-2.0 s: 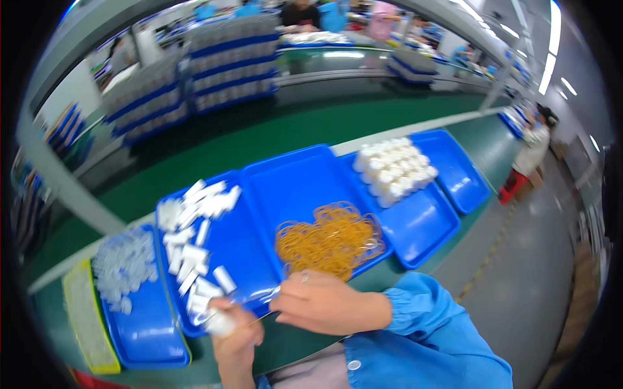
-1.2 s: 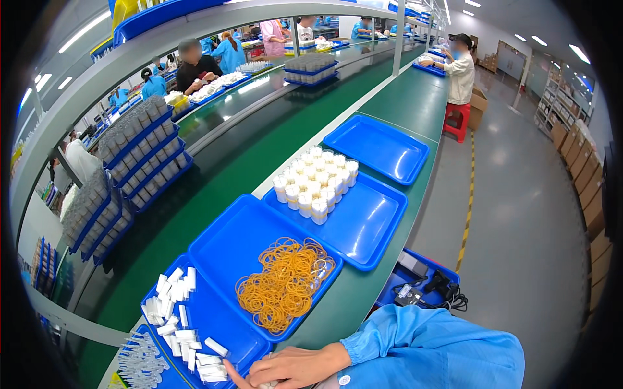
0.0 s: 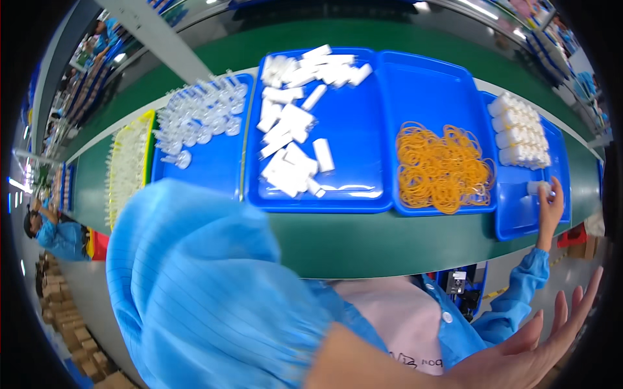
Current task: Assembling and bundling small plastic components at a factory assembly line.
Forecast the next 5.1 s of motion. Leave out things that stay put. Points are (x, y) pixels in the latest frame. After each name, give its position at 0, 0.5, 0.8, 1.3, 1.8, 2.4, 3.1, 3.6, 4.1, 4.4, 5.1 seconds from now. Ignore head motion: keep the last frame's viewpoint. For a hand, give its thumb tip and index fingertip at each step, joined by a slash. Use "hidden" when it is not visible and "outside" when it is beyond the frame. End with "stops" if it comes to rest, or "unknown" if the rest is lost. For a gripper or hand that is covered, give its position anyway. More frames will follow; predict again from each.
bundle of white tubes: (539, 189) (542, 174) stops
clear pronged plastic base: hidden (176, 156) (176, 156) (159, 151) (168, 211) (260, 226) (346, 222) (350, 227) (311, 206) (338, 221) (349, 219)
white plastic tube: hidden hidden hidden hidden hidden (340, 127) (367, 160) (357, 205) (310, 186) (348, 204) (360, 209)
white plastic tube: hidden hidden hidden hidden (381, 165) (381, 165) hidden hidden (367, 172) (383, 132) (368, 179)
left hand: (506, 336)/(534, 324) (345, 238)/(364, 214) (199, 174)/(194, 160) (174, 164)/(171, 156) (174, 216)/(163, 205) (261, 226)/(246, 217) (337, 228)/(334, 217) (340, 227)/(332, 216) (306, 218)/(297, 204) (326, 229)/(329, 215) (335, 227)/(337, 212)
right hand: (545, 188)/(553, 178) (550, 169)/(558, 166) (466, 80)/(460, 51) (332, 82)/(318, 65) (354, 113)/(342, 110) (343, 118)/(337, 107) (373, 145)/(366, 132) (362, 197)/(355, 174) (356, 174)/(368, 163) (380, 115)/(379, 115) (355, 168)/(355, 163)

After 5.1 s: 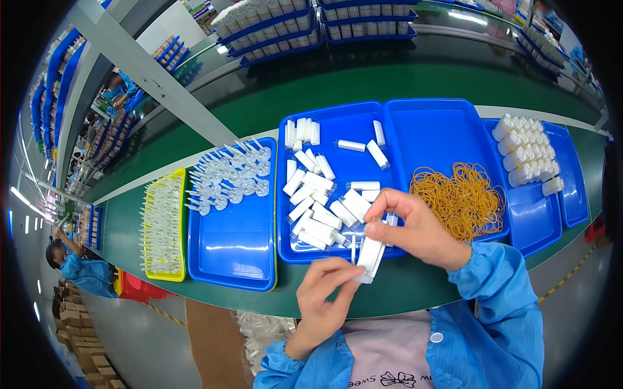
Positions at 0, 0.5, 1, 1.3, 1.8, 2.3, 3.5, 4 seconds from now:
clear pronged plastic base: (361, 277) (323, 267) (333, 273) (338, 272) (341, 274) (355, 281) (348, 282) (360, 288)
white plastic tube: (370, 251) (331, 247) (343, 253) (350, 253) (353, 255) hidden hidden hidden
white plastic tube: (356, 204) (356, 204) (355, 208) (351, 219) (353, 217) (371, 233) (353, 263) (370, 268)
white plastic tube: (372, 195) (372, 195) (372, 195) (372, 195) (372, 195) (372, 195) (353, 210) (360, 234)
left hand: (356, 278)/(356, 266) (322, 270)/(315, 258) (327, 274)/(328, 262) (334, 273)/(336, 262) (335, 274)/(338, 262) (349, 287)/(360, 279) (343, 285)/(346, 277) (353, 293)/(361, 283)
right hand: (367, 229)/(369, 223) (363, 210)/(372, 202) (371, 209)/(360, 201) (373, 213)/(356, 205) (371, 216)/(353, 209) (377, 215)/(364, 207) (345, 195)/(354, 188) (348, 215)/(353, 211)

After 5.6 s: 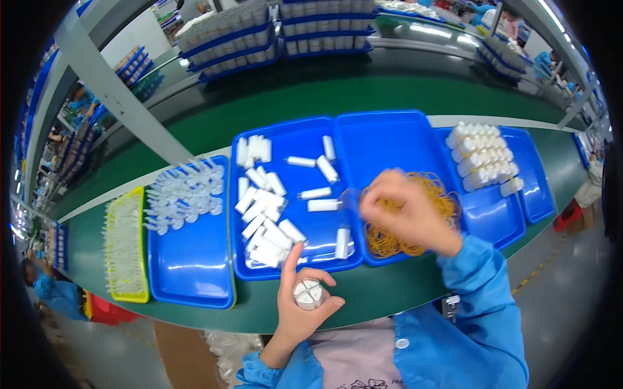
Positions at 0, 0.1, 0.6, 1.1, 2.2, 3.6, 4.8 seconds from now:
clear pronged plastic base: (309, 296) (328, 291) (328, 281) (294, 298) (261, 290) (506, 192) (502, 195)
yellow rubber band: (352, 199) (335, 250) (321, 263) (307, 275) (323, 290) hidden hidden
left hand: (343, 299)/(303, 247) (359, 296)/(334, 256) (343, 283)/(326, 267) (333, 316)/(306, 255) (235, 287)/(255, 279) (190, 231)/(195, 226) (254, 285)/(248, 278)
right hand: (367, 212)/(369, 212) (347, 257)/(352, 253) (330, 322)/(325, 315) (328, 279)/(327, 274) (404, 290)/(365, 273) (510, 191)/(519, 180) (339, 184)/(324, 176)

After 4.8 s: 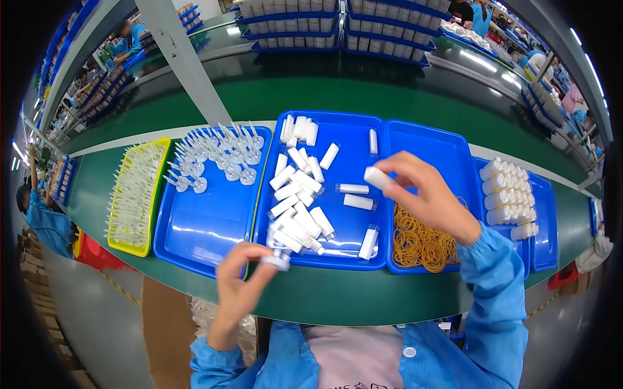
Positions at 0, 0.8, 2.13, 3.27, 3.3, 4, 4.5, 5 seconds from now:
clear pronged plastic base: (275, 261) (343, 287) (353, 317) (327, 285) (325, 285) (346, 291) (341, 289) (324, 274)
white plastic tube: (378, 178) (386, 242) (388, 296) (335, 257) (335, 258) (361, 266) hidden hidden
white plastic tube: (373, 142) (373, 142) (373, 142) (360, 142) (358, 149) (367, 222) (353, 263) (335, 252)
left hand: (274, 264)/(270, 256) (339, 287)/(343, 278) (350, 318)/(355, 304) (325, 289)/(321, 274) (322, 288)/(319, 275) (342, 296)/(349, 284) (336, 285)/(325, 265) (325, 277)/(322, 265)
right hand: (388, 185)/(375, 174) (398, 232)/(389, 233) (399, 286)/(391, 285) (363, 151)/(361, 141) (358, 156)/(359, 144) (367, 208)/(364, 192) (351, 260)/(347, 237) (347, 190)/(339, 173)

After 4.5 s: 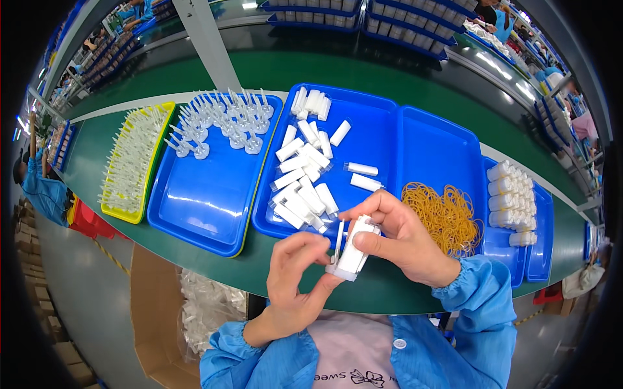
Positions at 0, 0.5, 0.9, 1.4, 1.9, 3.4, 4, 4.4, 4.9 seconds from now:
clear pronged plastic base: (342, 272) (323, 256) (318, 259) (337, 265) (342, 265) (352, 261) (367, 285) (368, 293) (347, 301)
white plastic tube: (356, 245) (335, 233) (332, 237) hidden hidden hidden hidden hidden hidden
white plastic tube: (362, 169) (353, 166) (352, 176) (354, 207) (355, 225) hidden hidden hidden hidden
white plastic tube: (366, 183) (366, 183) (366, 183) hidden hidden (371, 224) (400, 244) (401, 256) (370, 281)
left hand: (337, 268)/(327, 245) (323, 258)/(321, 246) (317, 260)/(319, 249) (331, 269)/(343, 259) (329, 277)/(350, 266) (335, 279)/(353, 269) (364, 306)/(360, 299) (363, 315)/(362, 307) (350, 291)/(331, 250)
right hand: (356, 241)/(352, 218) (352, 171)/(345, 153) (352, 161)/(357, 162) (341, 174)/(350, 194) (335, 208)/(353, 213) (387, 208)/(365, 208) (395, 227)/(400, 223) (394, 245)/(399, 239) (382, 274)/(380, 259)

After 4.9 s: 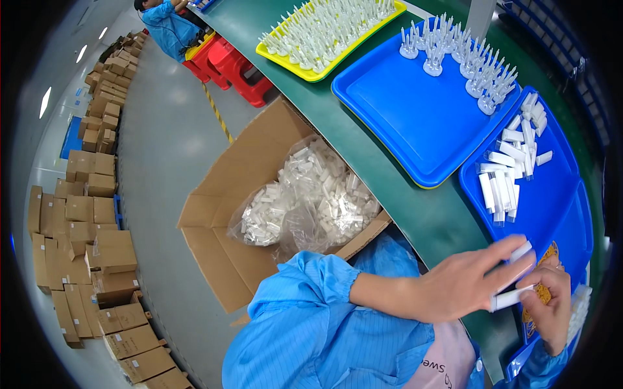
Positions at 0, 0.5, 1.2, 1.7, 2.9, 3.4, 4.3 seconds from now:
clear pronged plastic base: (494, 303) (479, 250) (493, 270) (512, 283) (532, 256) (524, 281) (544, 358)
clear pronged plastic base: (433, 66) (433, 66) (433, 66) (433, 66) (433, 66) (433, 66) (414, 59)
yellow rubber band: hidden hidden hidden (537, 266) (535, 282) (522, 297) hidden
left hand: (491, 294)/(531, 254) (484, 286)/(495, 269) (498, 303)/(519, 239) (512, 314)/(539, 250) (529, 293)/(535, 268) (535, 278)/(540, 259) (414, 72)/(419, 54)
right hand: (520, 299)/(526, 286) (575, 250)/(579, 244) (540, 272)/(543, 272) (537, 269)/(541, 268) (518, 311)/(530, 306) (521, 318)/(541, 277) (542, 359)/(551, 364)

